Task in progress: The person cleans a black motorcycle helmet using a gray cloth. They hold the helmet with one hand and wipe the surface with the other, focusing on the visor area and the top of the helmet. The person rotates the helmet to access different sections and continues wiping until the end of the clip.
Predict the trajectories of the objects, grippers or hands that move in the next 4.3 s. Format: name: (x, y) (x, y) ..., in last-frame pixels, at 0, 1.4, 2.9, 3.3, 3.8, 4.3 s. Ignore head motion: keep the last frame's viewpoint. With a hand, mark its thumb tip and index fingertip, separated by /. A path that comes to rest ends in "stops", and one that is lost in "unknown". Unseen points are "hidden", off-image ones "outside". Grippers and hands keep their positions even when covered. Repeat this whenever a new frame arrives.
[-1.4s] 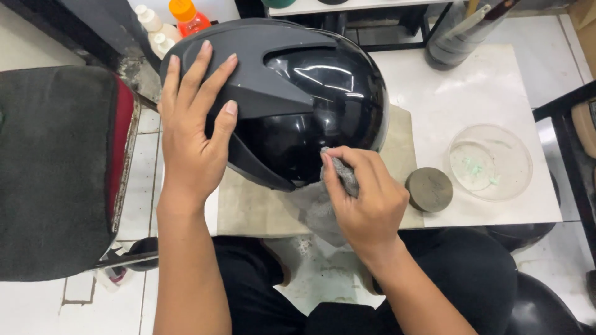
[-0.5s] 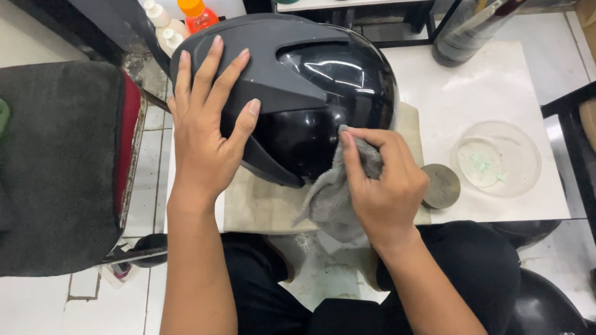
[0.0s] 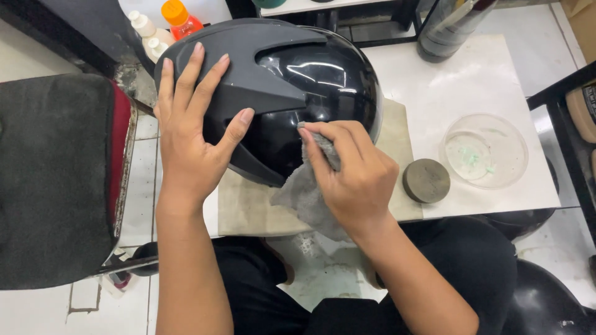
gray cloth: (310, 189) (339, 197) (336, 198) (339, 194) stops
right hand: (303, 129)/(311, 127) (346, 163)/(352, 162) (355, 168)/(357, 166) (362, 161)/(364, 157) (374, 155)/(374, 153) (376, 155)/(376, 155)

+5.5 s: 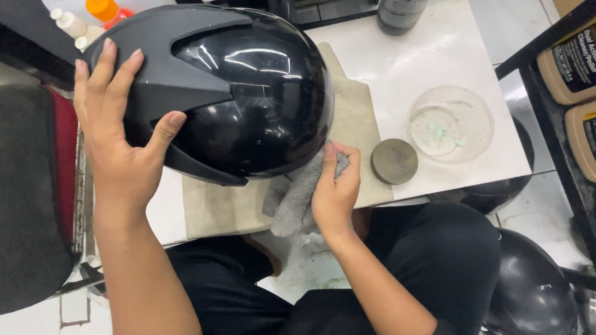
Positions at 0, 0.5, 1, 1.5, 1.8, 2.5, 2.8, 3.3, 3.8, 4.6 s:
right hand: (333, 148)/(331, 149) (336, 144)/(332, 145) (338, 141)/(335, 141) (339, 140)/(335, 141) (329, 147)/(327, 147) (338, 137)/(335, 139) (327, 154)/(325, 155) (330, 150)/(326, 152) (330, 152)/(326, 154) (319, 125)/(319, 124)

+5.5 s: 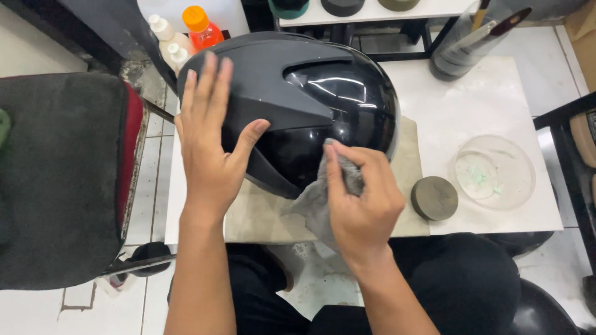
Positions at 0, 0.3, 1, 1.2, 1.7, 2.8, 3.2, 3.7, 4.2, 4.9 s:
black motorcycle helmet: (289, 110) (288, 108) (285, 110) (289, 109) (299, 86) (304, 89) stops
gray cloth: (324, 197) (326, 191) (302, 196) (305, 190) (310, 169) (322, 186) (329, 177) (356, 176) (359, 185) (358, 189)
left hand: (264, 118)/(228, 63) (260, 111)/(177, 73) (195, 72)/(206, 80) (193, 73)/(205, 82) (204, 56)/(214, 48) (213, 52)/(207, 38) (218, 55)/(219, 46) stops
right hand: (328, 149)/(336, 148) (279, 135)/(283, 136) (272, 159)/(275, 156) (279, 153)/(282, 151) (288, 133)/(289, 130) (304, 147)/(308, 141) (325, 112)/(333, 109) (365, 101)/(368, 102) (371, 119)/(378, 118) (375, 130)/(381, 129)

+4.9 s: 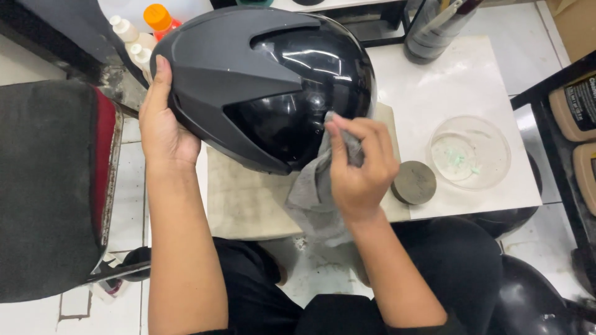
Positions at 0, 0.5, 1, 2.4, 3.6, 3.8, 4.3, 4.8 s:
gray cloth: (319, 184) (298, 189) (306, 192) (328, 175) (330, 183) (320, 193) (325, 183) (326, 179)
right hand: (331, 123)/(337, 121) (285, 137)/(287, 136) (317, 142)/(318, 138) (351, 112)/(355, 116) (367, 119)/(366, 123) (344, 144)/(347, 149) (365, 124)/(365, 127) (357, 109)/(360, 114)

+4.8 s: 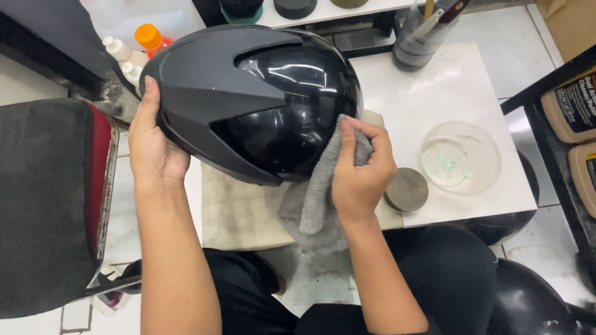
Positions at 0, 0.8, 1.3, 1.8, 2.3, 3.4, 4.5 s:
black motorcycle helmet: (252, 102) (250, 103) (248, 102) (249, 101) (248, 102) (241, 100) (236, 101)
gray cloth: (317, 188) (307, 191) (316, 192) (318, 190) (322, 195) (316, 195) (307, 199)
left hand: (149, 68)/(167, 78) (147, 72)/(167, 79) (146, 72)/(164, 79) (147, 70)/(167, 76) (145, 76)/(162, 71) (135, 79)/(159, 74) (129, 79)/(156, 76)
right hand: (344, 119)/(348, 123) (312, 163)/(352, 131) (337, 141)/(347, 125) (333, 141)/(338, 127) (352, 142)/(355, 128) (340, 147)/(344, 132) (319, 169)/(320, 161)

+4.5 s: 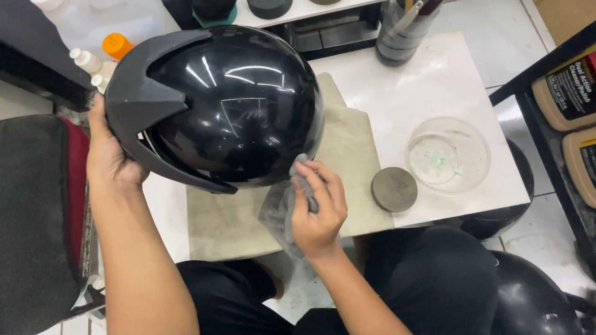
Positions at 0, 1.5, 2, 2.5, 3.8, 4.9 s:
black motorcycle helmet: (215, 108) (211, 107) (213, 107) (219, 109) (228, 114) (230, 119)
left hand: (97, 93)/(129, 87) (99, 97)/(134, 94) (98, 96)/(136, 93) (101, 92)/(130, 89) (116, 82)/(138, 97) (114, 79)/(142, 92)
right hand: (299, 176)/(298, 167) (310, 165)/(313, 152) (313, 163)/(316, 149) (323, 156)/(325, 141) (302, 148)/(308, 138) (299, 155)/(304, 142)

